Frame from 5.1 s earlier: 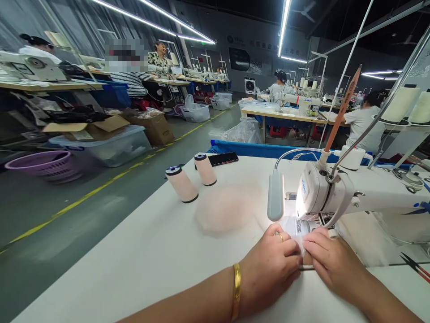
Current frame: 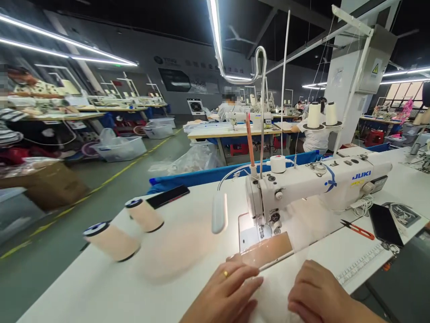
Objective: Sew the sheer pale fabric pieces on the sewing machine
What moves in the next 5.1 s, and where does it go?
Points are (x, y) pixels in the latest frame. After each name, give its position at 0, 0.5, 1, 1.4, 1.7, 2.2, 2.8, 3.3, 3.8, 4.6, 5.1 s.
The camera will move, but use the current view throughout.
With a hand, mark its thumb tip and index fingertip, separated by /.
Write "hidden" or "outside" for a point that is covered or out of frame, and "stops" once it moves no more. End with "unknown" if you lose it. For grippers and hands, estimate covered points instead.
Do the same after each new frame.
sheer pale fabric piece: hidden hidden hidden outside outside (261, 280) (249, 294) (259, 280) (261, 270) (259, 268) (263, 271)
left hand: (250, 294)/(267, 281) (255, 304)/(264, 294) outside outside outside (250, 281)/(253, 293) (253, 259)/(264, 263) (261, 245)/(257, 248) (257, 266)/(252, 269) (261, 255)/(248, 269) (261, 255)/(255, 263)
right hand: (293, 303)/(292, 306) (290, 284)/(284, 278) (294, 285)/(287, 283) outside outside (277, 281)/(277, 290) (265, 278)/(269, 287) (271, 259)/(282, 274) (282, 273)/(275, 246) (261, 257)/(266, 257) (264, 253)/(268, 258)

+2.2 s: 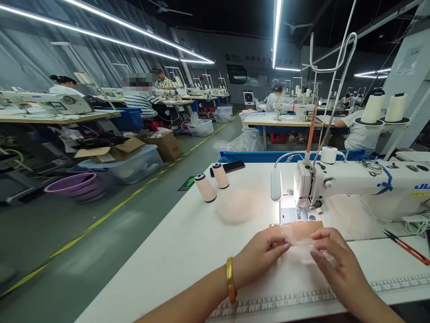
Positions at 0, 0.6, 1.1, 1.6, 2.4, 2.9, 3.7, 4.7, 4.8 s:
sheer pale fabric piece: (299, 248) (288, 254) (296, 248) (298, 240) (297, 239) (299, 242) stops
left hand: (291, 245)/(291, 255) (295, 228)/(301, 236) (301, 221)/(294, 223) (295, 236)/(291, 238) (300, 229)/(288, 236) (299, 229)/(293, 234) (302, 231)/(293, 234) (299, 232)/(295, 229) (300, 231)/(299, 227)
right hand: (315, 253)/(312, 261) (300, 249)/(303, 257) (308, 235)/(315, 251) (317, 250)/(311, 226) (299, 231)/(302, 232) (300, 229)/(303, 234) stops

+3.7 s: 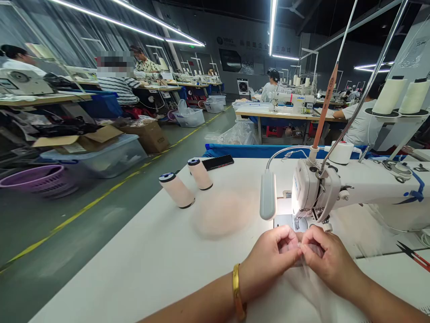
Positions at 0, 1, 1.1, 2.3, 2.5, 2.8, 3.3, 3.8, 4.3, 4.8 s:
sheer pale fabric piece: (301, 267) (301, 267) (301, 267) (301, 265) (302, 264) (303, 259) (303, 253) (300, 247) (301, 232) (304, 229)
left hand: (304, 252)/(293, 254) (301, 254)/(295, 249) (303, 253)/(300, 246) (299, 244)/(295, 257) (299, 246)/(296, 257) (294, 251)/(295, 252) (294, 246)/(295, 246) (300, 284)/(297, 254) (286, 244)/(290, 244) (292, 236)/(292, 246)
right hand: (302, 248)/(308, 256) (302, 246)/(307, 256) (302, 247)/(307, 256) (308, 238)/(304, 248) (311, 237)/(302, 243) (312, 236)/(300, 237) (312, 233)/(299, 227) (306, 256)/(299, 245) (314, 233)/(307, 239) (315, 229)/(307, 229)

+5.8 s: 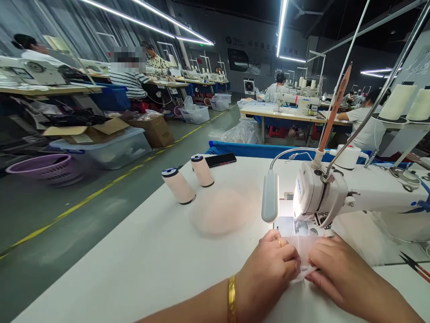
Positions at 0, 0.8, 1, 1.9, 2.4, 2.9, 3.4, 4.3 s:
sheer pale fabric piece: (302, 254) (299, 238) (297, 233) (298, 246) (297, 246) (297, 239) (296, 232) (295, 245)
left hand: (299, 264)/(295, 276) (289, 240)/(297, 249) (284, 238)/(297, 246) (281, 255)/(292, 260) (282, 257)/(288, 268) (286, 248)/(287, 260) (289, 236)/(291, 247) (300, 274)/(283, 260)
right hand: (311, 269)/(319, 278) (308, 247)/(302, 246) (309, 237)/(304, 243) (312, 253)/(308, 264) (316, 255)/(306, 267) (316, 250)/(304, 257) (315, 243)/(298, 240) (310, 253)/(297, 253)

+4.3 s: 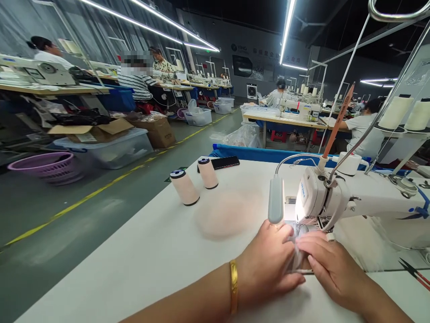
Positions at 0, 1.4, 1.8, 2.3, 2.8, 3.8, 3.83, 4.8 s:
sheer pale fabric piece: (297, 249) (303, 247) (299, 247) (300, 241) (300, 237) (300, 243) (300, 243) (298, 232)
left hand: (301, 278)/(285, 263) (297, 255)/(297, 255) (295, 265)/(298, 278) (292, 255)/(297, 264) (290, 245)/(287, 258) (292, 257)/(297, 270) (291, 258)/(297, 271) (291, 239)/(293, 247)
right hand: (311, 257)/(299, 256) (321, 249)/(312, 253) (316, 266)/(306, 275) (318, 258)/(308, 265) (313, 255)/(305, 258) (311, 255)/(312, 268) (311, 255)/(313, 269) (312, 244)/(302, 234)

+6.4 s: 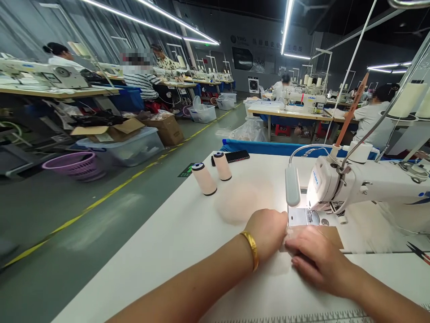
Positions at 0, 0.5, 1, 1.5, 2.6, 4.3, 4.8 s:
sheer pale fabric piece: (288, 240) (293, 246) (299, 250) (304, 249) (307, 247) (308, 238) (307, 235)
left hand: (282, 231)/(279, 234) (279, 232)/(282, 231) (305, 231)/(298, 230) (305, 235)/(299, 234) (313, 240)/(314, 234) unknown
right hand: (294, 258)/(285, 252) (310, 253)/(307, 262) (309, 243)/(312, 251) (311, 236)/(309, 234) (315, 233)/(316, 242) (321, 227)/(312, 229) (322, 225)/(312, 227)

